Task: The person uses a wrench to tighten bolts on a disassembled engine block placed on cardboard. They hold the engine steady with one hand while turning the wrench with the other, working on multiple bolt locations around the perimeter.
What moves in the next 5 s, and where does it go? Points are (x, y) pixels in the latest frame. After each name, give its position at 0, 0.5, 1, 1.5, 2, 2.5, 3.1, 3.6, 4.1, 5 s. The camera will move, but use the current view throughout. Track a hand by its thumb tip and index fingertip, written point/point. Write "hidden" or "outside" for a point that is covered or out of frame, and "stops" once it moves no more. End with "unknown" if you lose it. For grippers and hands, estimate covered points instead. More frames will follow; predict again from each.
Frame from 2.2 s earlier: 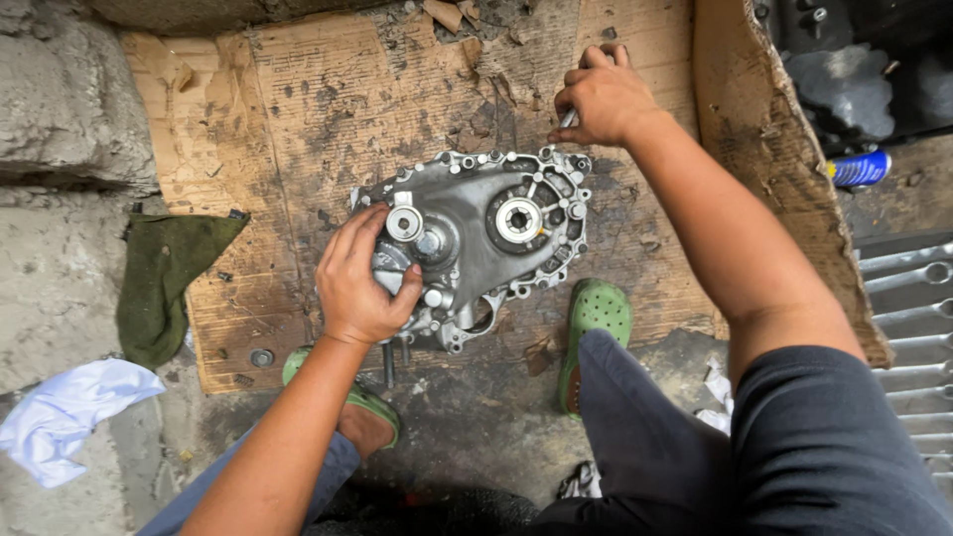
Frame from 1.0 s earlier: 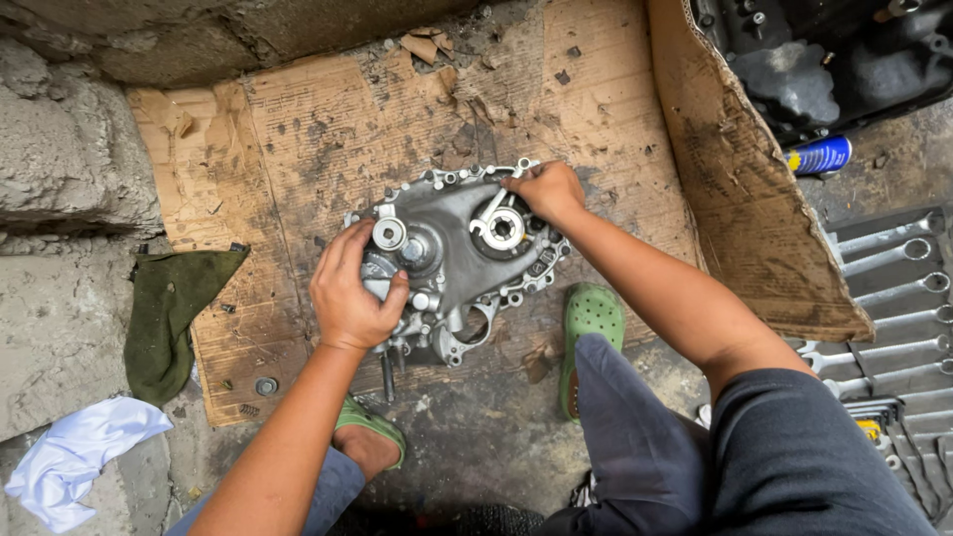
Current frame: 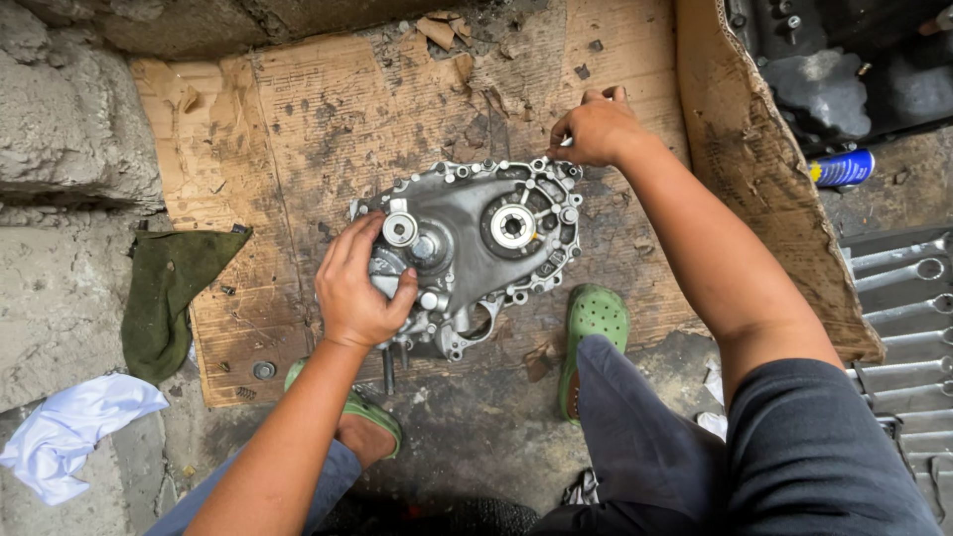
silver combination wrench: (570, 137) (567, 118) (558, 183) (542, 217) (570, 135) (562, 113) (561, 204) (520, 199) (505, 202) (618, 73)
right hand: (551, 161)/(558, 149) (543, 154)/(553, 135) (544, 184)/(566, 189) (526, 192)/(542, 192) (560, 115)/(552, 123) (547, 155)/(549, 140) (543, 179)/(568, 180) (530, 187)/(542, 173) (530, 182)/(519, 181) (601, 90)/(585, 93)

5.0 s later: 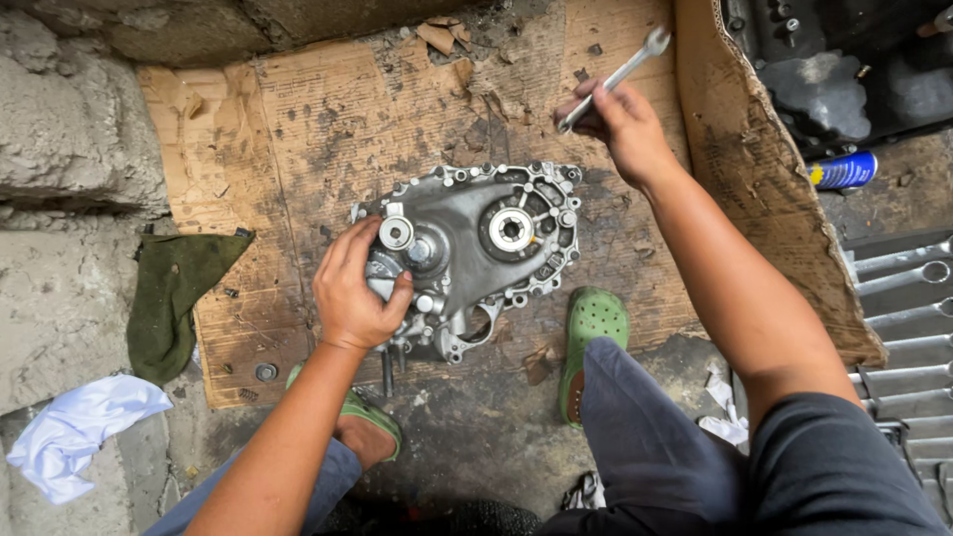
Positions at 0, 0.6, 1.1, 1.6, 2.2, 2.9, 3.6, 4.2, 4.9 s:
silver combination wrench: (614, 79) (555, 120) (578, 138) (584, 138) (555, 188) (503, 214) (535, 128) (551, 120) (555, 116)
right hand: (597, 96)/(581, 99) (546, 132)/(545, 126) (558, 140)/(569, 134) (550, 157)/(588, 136) (537, 192)/(558, 196) (520, 211)/(505, 195) (513, 137)/(511, 126) (556, 92)/(542, 103) (541, 118)/(553, 85)

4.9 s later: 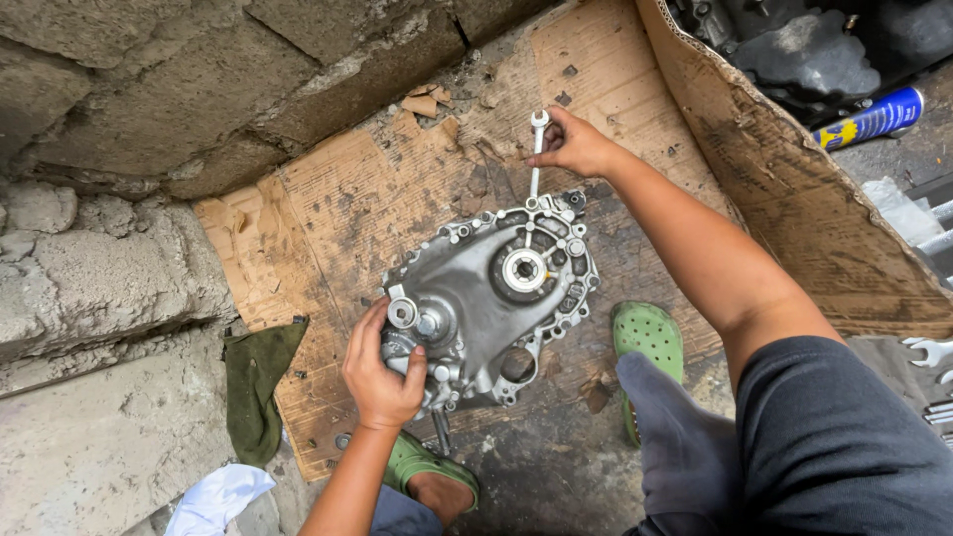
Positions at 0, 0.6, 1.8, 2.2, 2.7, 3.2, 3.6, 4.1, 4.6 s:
silver combination wrench: (538, 158) (569, 177) (565, 171) (537, 155) (580, 224) (570, 166) (541, 153) hidden hidden
right hand: (524, 164)/(529, 130) (572, 168)/(600, 146) (560, 191)/(560, 181) (538, 196)/(536, 180) (547, 208)/(569, 203) (562, 190)/(568, 173) (542, 193)/(535, 179) (543, 205)/(565, 190) (550, 204)/(550, 203)

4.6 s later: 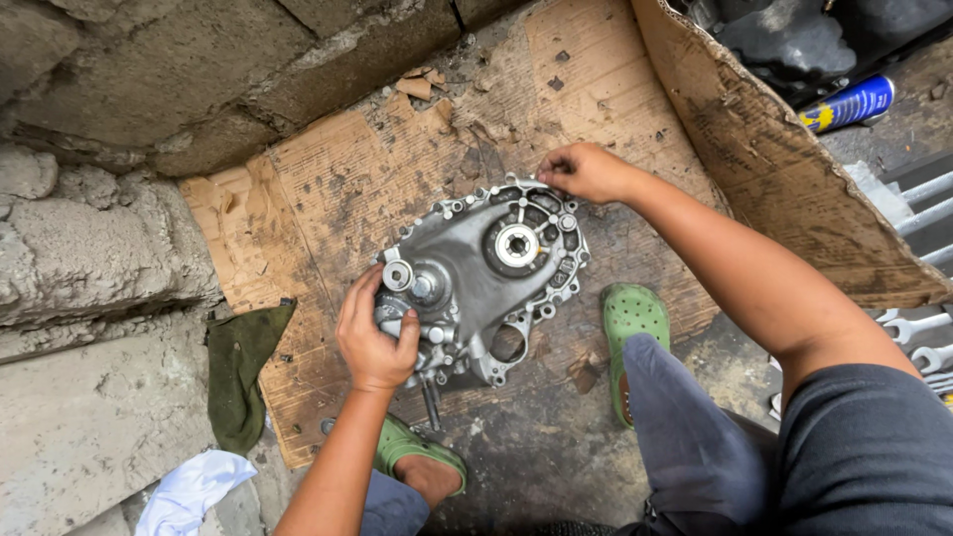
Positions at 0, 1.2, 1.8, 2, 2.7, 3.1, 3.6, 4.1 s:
silver combination wrench: hidden (543, 148) (551, 210) (557, 208) (535, 129) (537, 170) (540, 222) (533, 157)
right hand: (541, 181)/(540, 182) (534, 171)/(541, 151) (534, 191)/(550, 194) (531, 186)/(537, 192) (530, 169)/(528, 159) (534, 184)/(554, 172) (523, 206)/(549, 209) (535, 163)/(538, 158)

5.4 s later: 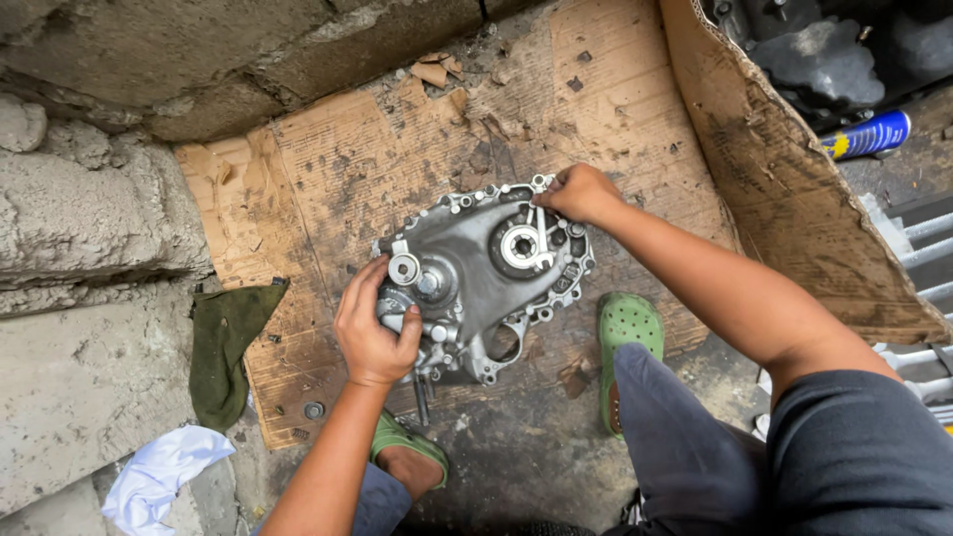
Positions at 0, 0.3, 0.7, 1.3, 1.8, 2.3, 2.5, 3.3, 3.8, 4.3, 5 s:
silver combination wrench: (541, 228) (528, 220) (559, 172) (573, 166) (583, 162) (550, 200) (534, 218) (541, 174) (546, 148) (557, 143) (551, 135)
right hand: (535, 202)/(556, 206) (523, 197)/(531, 200) (540, 161)/(537, 160) (541, 167)/(538, 158) (546, 176)/(557, 162) (540, 215)/(555, 205) (531, 224)/(538, 213) (509, 222)/(506, 215) (543, 115)/(527, 135) (557, 135)/(552, 136) (549, 132)/(542, 130)

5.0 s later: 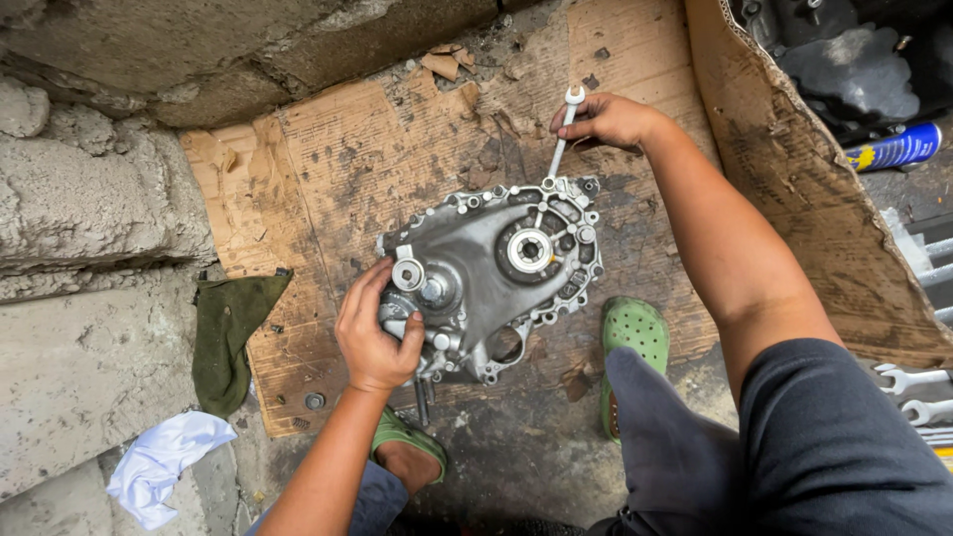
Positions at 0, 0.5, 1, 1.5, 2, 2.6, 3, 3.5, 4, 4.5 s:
silver combination wrench: (563, 136) (578, 162) (589, 217) (574, 196) (578, 166) hidden hidden hidden (589, 157) hidden
right hand: (561, 133)/(554, 129) (583, 159)/(625, 125) (574, 204)/(578, 194) (568, 206)/(576, 193) (566, 182)/(566, 172) (562, 185)/(565, 168) (558, 187)/(582, 158) (557, 194)/(571, 187) (566, 186)/(568, 177) (555, 180)/(569, 154)

